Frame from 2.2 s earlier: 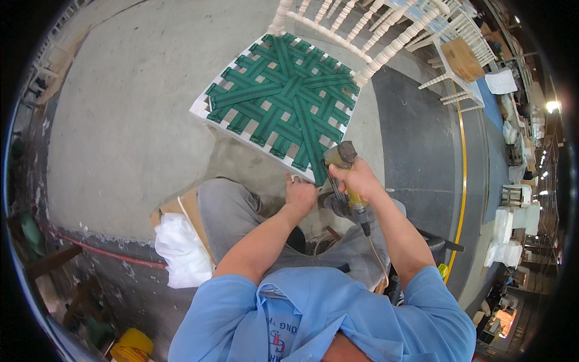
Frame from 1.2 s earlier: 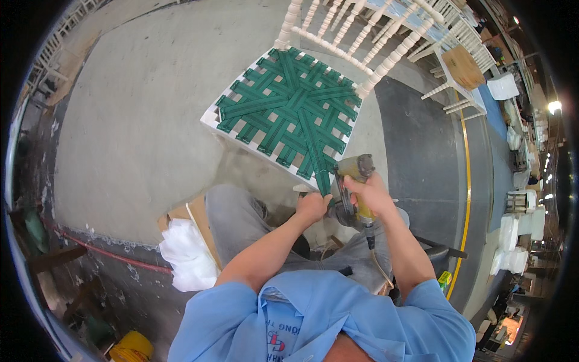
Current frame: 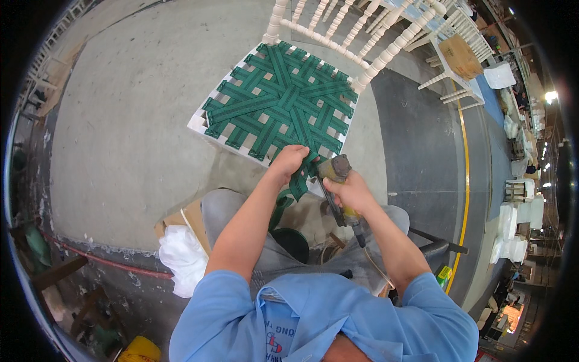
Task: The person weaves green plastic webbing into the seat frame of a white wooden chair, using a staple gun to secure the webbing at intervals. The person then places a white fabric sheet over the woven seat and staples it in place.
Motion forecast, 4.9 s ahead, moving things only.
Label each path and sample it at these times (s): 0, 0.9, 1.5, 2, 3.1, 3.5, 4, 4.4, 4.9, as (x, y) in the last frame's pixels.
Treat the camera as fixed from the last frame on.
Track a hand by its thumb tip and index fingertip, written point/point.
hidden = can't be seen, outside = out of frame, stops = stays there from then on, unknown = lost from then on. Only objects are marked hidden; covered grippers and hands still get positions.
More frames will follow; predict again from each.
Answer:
white wooden chair with green webbed seat: (289, 91) (306, 85) (324, 98) (327, 94) (338, 96) (338, 96) (330, 115) (327, 128) (322, 137)
yellow pneumatic staple gun: (339, 186) (446, 278) (427, 279) (427, 279) (427, 279) (427, 279) (427, 279) (427, 279) hidden
red-and-white-handled scissors: hidden (403, 308) (403, 308) (406, 320) (329, 175) (403, 189) (416, 310) (417, 309) hidden
green webbing strap: (299, 181) (275, 187) (264, 186) (284, 195) (274, 188) (293, 221) (292, 215) stops
left hand: (308, 148)/(314, 153) (304, 172)/(297, 165) (310, 178)/(300, 167) (310, 174)/(297, 168) (314, 162)/(313, 168) (314, 225)/(310, 227) (259, 140)/(271, 148) (305, 180)/(313, 178) (319, 240)/(322, 234)
right hand: (323, 181)/(328, 183) (451, 264)/(446, 265) (420, 290)/(415, 295) (403, 306)/(400, 310) (332, 182)/(327, 170) (386, 192)/(396, 180) (407, 307)/(413, 309) (427, 270)/(433, 267) (325, 171)/(330, 149)

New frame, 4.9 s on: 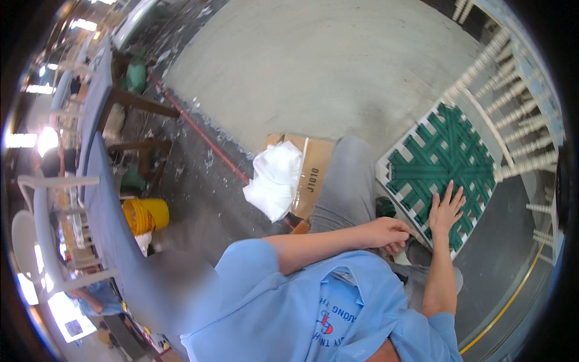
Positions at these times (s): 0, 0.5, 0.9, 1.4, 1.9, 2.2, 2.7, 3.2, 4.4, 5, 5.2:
white fabric sheet: (275, 179) (275, 179) (272, 177) (270, 173) (279, 177) (338, 177) (380, 193) (426, 103) (448, 193) (439, 191) (439, 186)
left hand: (405, 233)/(406, 234) (270, 186)/(270, 187) (268, 160)/(269, 149) (278, 199)/(279, 194) (271, 173)/(268, 172) (342, 178)/(348, 169) (371, 235)/(379, 225) (363, 3)/outside (386, 188)/(390, 187) (365, 185)/(368, 182) (382, 158)/(384, 144)
right hand: (436, 195)/(450, 182) (439, 193)/(451, 181) (439, 199)/(451, 186) (439, 199)/(451, 186) (430, 190)/(440, 179) (399, 171)/(386, 166) (425, 186)/(422, 178) (514, 81)/(511, 82) (470, 235)/(461, 236) (474, 208)/(480, 211) (475, 206)/(476, 208)

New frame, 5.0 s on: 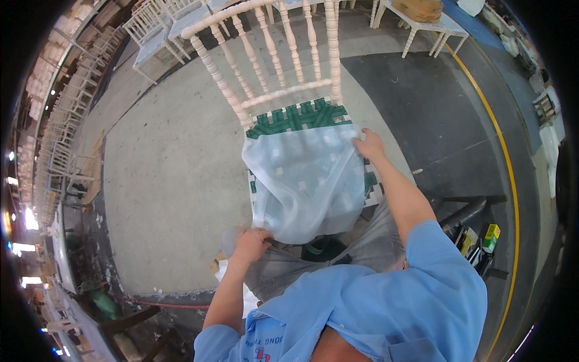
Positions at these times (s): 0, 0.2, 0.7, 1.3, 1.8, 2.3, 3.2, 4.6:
white fabric sheet: (306, 181) (304, 178) (308, 157) (305, 161) (307, 165) (306, 167) (308, 161) (304, 162)
left hand: (267, 240)/(268, 235) (256, 214)/(249, 204) (258, 196)/(247, 192) (262, 190)/(247, 187) (254, 197)/(249, 199) (254, 190)/(252, 193) (329, 189)/(329, 174) (358, 187)/(356, 180)
right hand: (355, 138)/(364, 130) (354, 136)/(359, 133) (351, 95)/(357, 92) (363, 184)/(370, 182) (375, 183)/(378, 178) (371, 187)/(375, 181) (364, 178)/(362, 169) (363, 186)/(367, 187)

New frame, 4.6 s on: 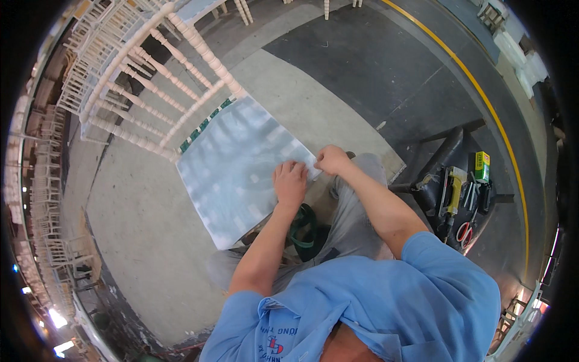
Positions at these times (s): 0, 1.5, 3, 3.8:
yellow pneumatic staple gun: (452, 192) (367, 116) (307, 124) (291, 104)
left hand: (308, 170)/(304, 164) (315, 170)/(307, 153) (292, 143)/(286, 127) (272, 121)/(265, 107)
right hand: (315, 166)/(320, 165) (372, 137)/(363, 115) (317, 134)/(294, 127) (303, 116)/(279, 110)

